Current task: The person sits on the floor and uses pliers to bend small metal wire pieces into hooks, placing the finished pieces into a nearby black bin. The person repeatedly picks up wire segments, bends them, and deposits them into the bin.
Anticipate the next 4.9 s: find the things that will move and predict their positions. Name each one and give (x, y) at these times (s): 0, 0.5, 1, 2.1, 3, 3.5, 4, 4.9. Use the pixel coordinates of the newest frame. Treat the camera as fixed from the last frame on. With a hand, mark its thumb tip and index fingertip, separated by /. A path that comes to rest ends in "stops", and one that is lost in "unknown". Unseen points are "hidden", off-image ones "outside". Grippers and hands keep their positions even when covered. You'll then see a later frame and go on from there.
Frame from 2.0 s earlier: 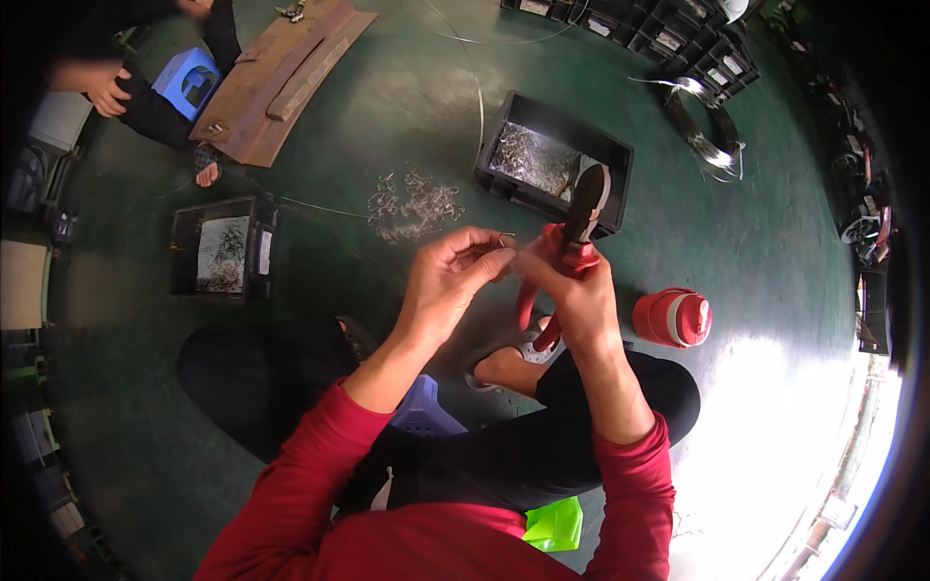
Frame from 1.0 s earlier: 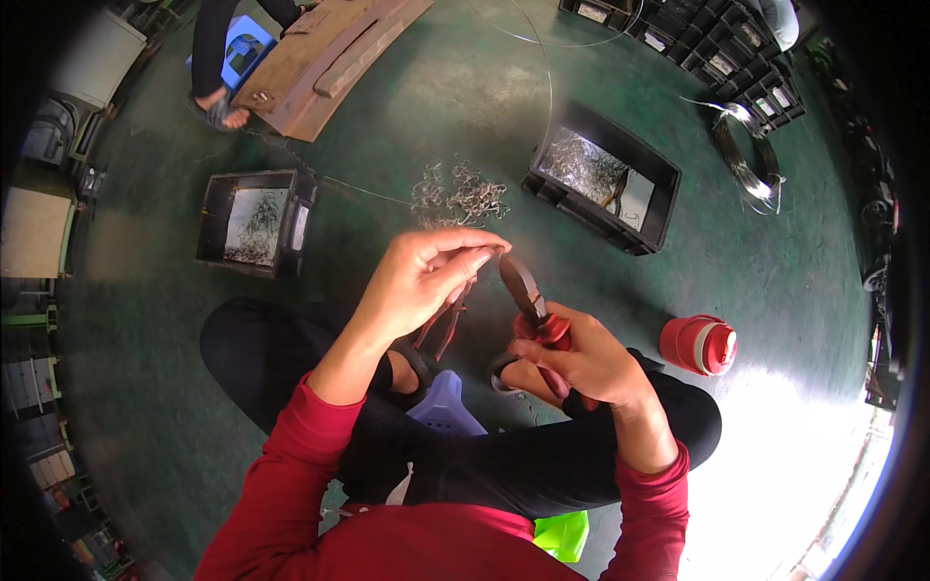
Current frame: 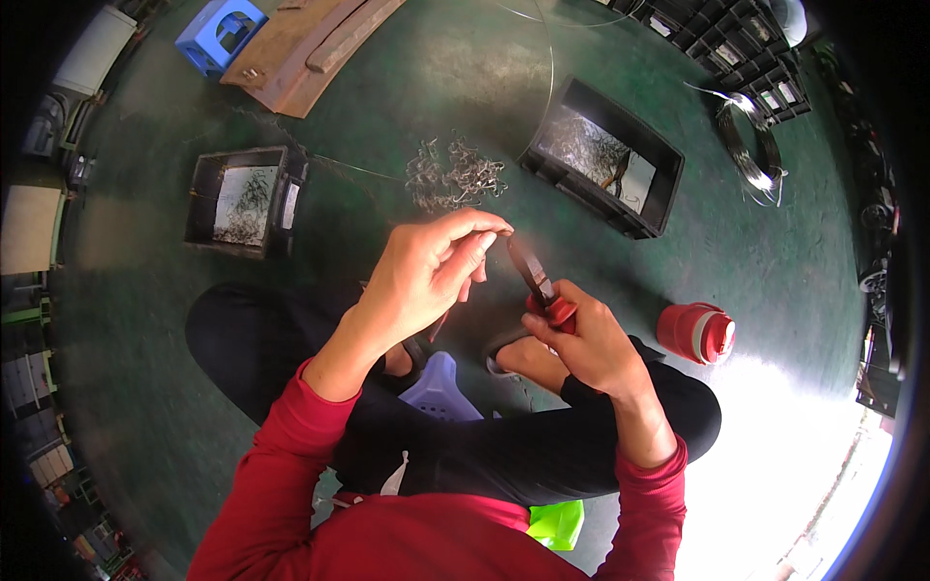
small metal wire hook: (504, 235) (500, 244) (509, 249) (514, 243) (516, 247) (512, 250) (515, 252) (494, 231)
left hand: (486, 241)/(503, 234) (489, 244)/(513, 246) (489, 256)/(504, 251) (495, 245)/(511, 252) (496, 250)/(512, 256) (492, 265)/(503, 259) (496, 266)/(503, 256) (487, 245)/(499, 248)
right hand: (526, 324)/(541, 305) (521, 334)/(529, 329) (530, 317)/(549, 307) (527, 327)/(530, 315) (526, 329)/(533, 320) (527, 313)/(543, 302) (533, 302)/(554, 295) (535, 305)/(549, 291)

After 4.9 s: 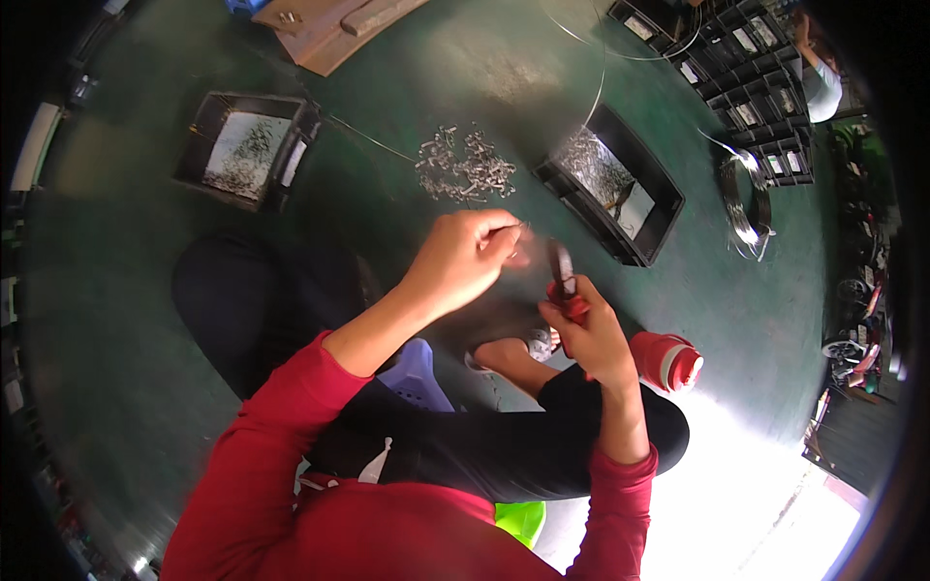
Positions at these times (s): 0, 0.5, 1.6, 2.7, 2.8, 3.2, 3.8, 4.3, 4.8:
red-handled cutting pliers: (567, 296) (547, 298) (558, 294) (566, 290) (566, 291) (569, 286) (647, 289) (663, 307) (639, 295)
small metal wire hook: (523, 228) (516, 178) (532, 230) (532, 240) (531, 240) (534, 235) (592, 190) hidden hidden
left hand: (516, 240)/(524, 245) (511, 191)/(521, 183) (520, 240)/(527, 235) (520, 246)/(536, 239) (520, 245)/(536, 240) (523, 242)/(539, 236) (591, 196)/(585, 194) (457, 187)/(463, 183) (492, 152)/(492, 144)
right hand: (542, 304)/(555, 294) (529, 304)/(508, 299) (534, 301)/(547, 291) (563, 303)/(577, 284) (565, 302)/(579, 281) (558, 302)/(576, 278) (617, 292)/(631, 277) (638, 305)/(654, 291) (616, 299)/(631, 278)

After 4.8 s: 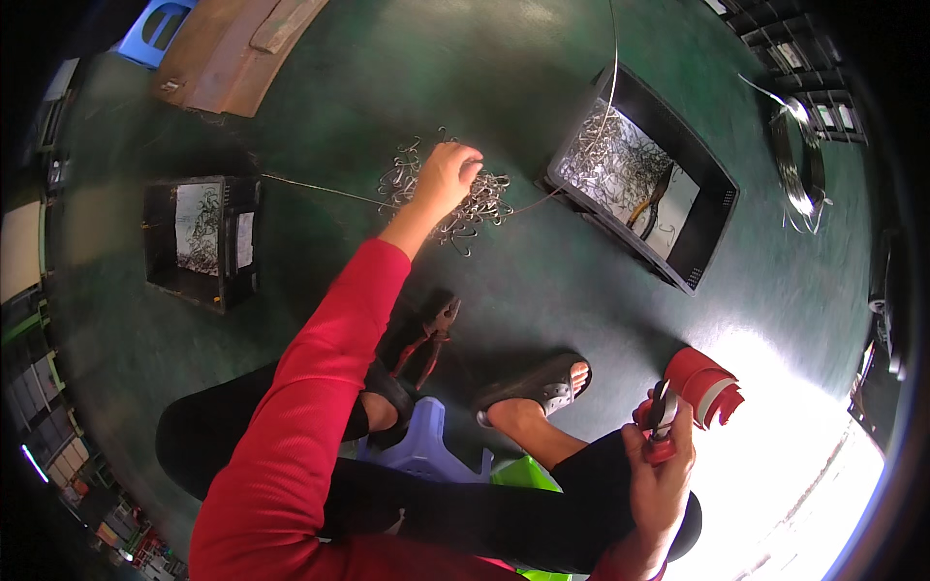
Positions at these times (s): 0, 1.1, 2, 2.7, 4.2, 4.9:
red-handled cutting pliers: (658, 428) (640, 454) (629, 456) (654, 425) (665, 401) (521, 301)
small metal wire hook: hidden hidden hidden (587, 405) (527, 562) hidden
left hand: (477, 165)/(475, 155) (473, 320)/(462, 302) (518, 286)/(521, 280) (580, 409)/(595, 390) (475, 575)/(518, 536) (388, 484)/(434, 490)
right hand: (627, 432)/(654, 399) (615, 467)/(646, 439) (617, 477)/(649, 452) (612, 473)/(643, 450) (615, 452)/(639, 429) (514, 312)/(543, 303)

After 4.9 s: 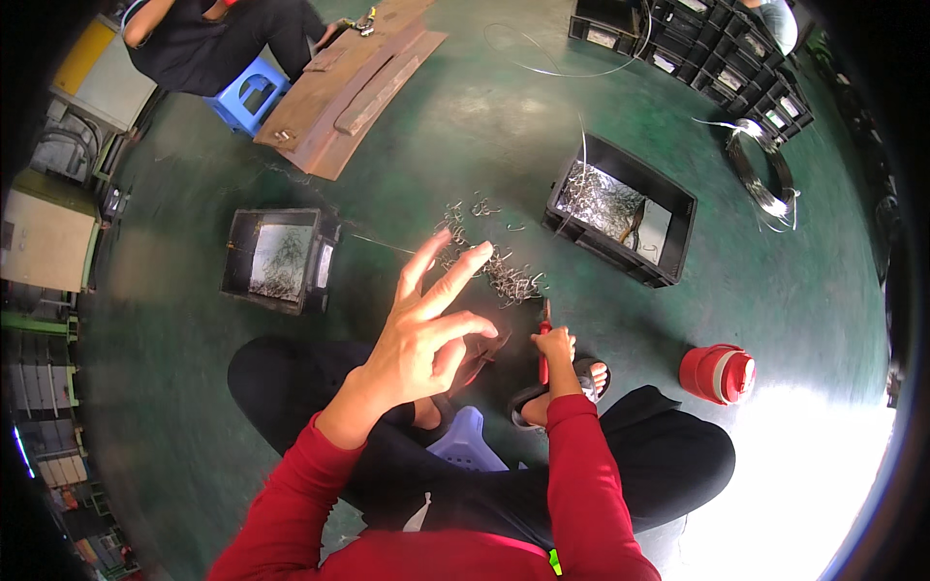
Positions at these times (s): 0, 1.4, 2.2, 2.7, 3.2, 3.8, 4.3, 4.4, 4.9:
red-handled cutting pliers: (545, 334) hidden (519, 347) (519, 347) (519, 347) (519, 347) (519, 347) (519, 347) (533, 340)
left hand: (450, 340)/(484, 334) (467, 357)/(476, 349) (462, 346)/(480, 334) (462, 355)/(480, 354) (462, 355)/(468, 356) (457, 334)/(439, 312) (460, 340)/(440, 319) (458, 341)/(440, 322) (459, 339)/(446, 315)
right hand: (539, 335)/(563, 329) (484, 290)/(520, 260) (485, 297)/(485, 283) (497, 295)/(502, 282) (509, 294)/(509, 290) (513, 306)/(521, 300) (497, 335)/(485, 321) (498, 336)/(483, 322) (494, 342)/(480, 331)

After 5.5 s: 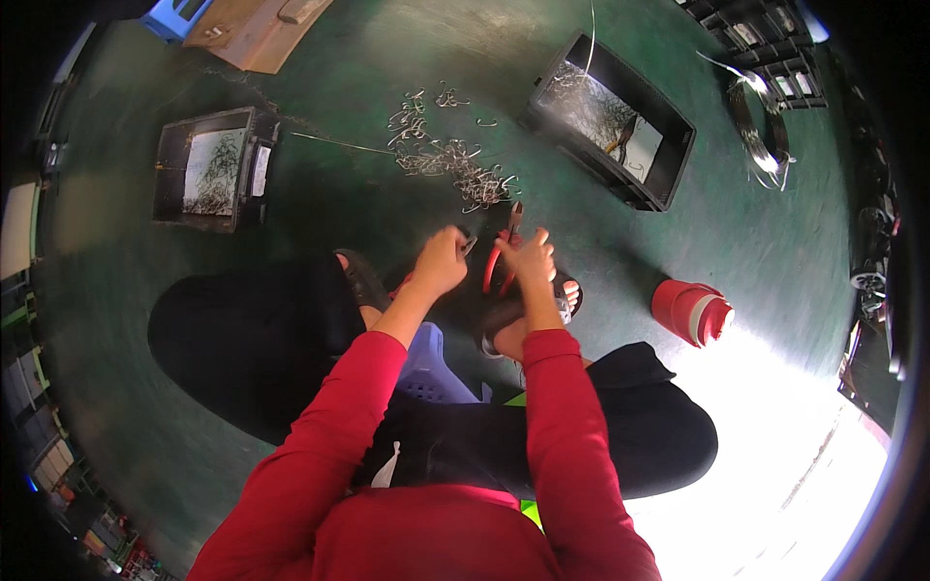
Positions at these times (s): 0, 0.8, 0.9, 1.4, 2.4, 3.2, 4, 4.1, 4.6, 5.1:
red-handled cutting pliers: (507, 244) (572, 223) (580, 214) (607, 253) (536, 288) (586, 300) (605, 307) (604, 308) (604, 293) (562, 316)
small metal wire hook: hidden hidden (522, 257) (513, 147) (477, 185) (543, 244) (574, 268) (574, 269) (574, 255) (490, 189)
left hand: (457, 249)/(457, 242) (502, 272)/(505, 267) (516, 255)/(517, 251) (526, 162)/(532, 154) (503, 186)/(498, 171) (519, 249)/(557, 240) (548, 278)/(584, 260) (550, 282)/(583, 261) (548, 273)/(582, 243) (501, 196)/(526, 191)
right hand: (496, 243)/(540, 229) (569, 223)/(558, 219) (572, 215)/(569, 210) (596, 300)/(583, 250) (528, 358)/(500, 316) (558, 338)/(563, 320) (577, 316)/(591, 297) (576, 313)/(593, 295) (589, 307)/(597, 277) (529, 375)/(521, 340)

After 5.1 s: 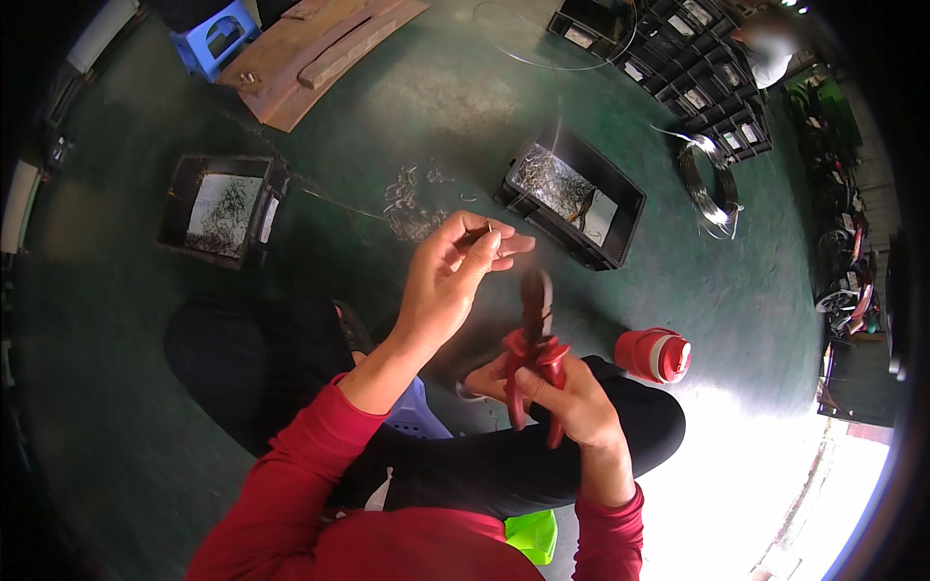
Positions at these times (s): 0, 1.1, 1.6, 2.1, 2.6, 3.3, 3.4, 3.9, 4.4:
red-handled cutting pliers: (535, 349) (547, 311) (525, 313) (533, 309) (619, 300) (612, 303) (610, 302) (605, 294) (545, 335)
small metal wire hook: (487, 229) (491, 255) (465, 253) (467, 238) (568, 211) hidden hidden hidden hidden
small metal wire hook: hidden hidden hidden hidden hidden (465, 206) (472, 203) (545, 206) (498, 265)
left hand: (495, 232)/(510, 232) (466, 266)/(476, 254) (462, 257)/(458, 256) (452, 252)/(467, 260) (562, 220)/(560, 214) (463, 208)/(461, 198) (471, 205)/(468, 198) (534, 208)/(534, 212) (489, 265)/(506, 267)
right hand: (514, 375)/(505, 355) (541, 334)/(549, 300) (517, 339)/(519, 308) (521, 339)/(525, 309) (596, 313)/(600, 297) (594, 316)/(597, 305) (593, 314)/(595, 301) (586, 310)/(588, 295) (542, 369)/(531, 343)

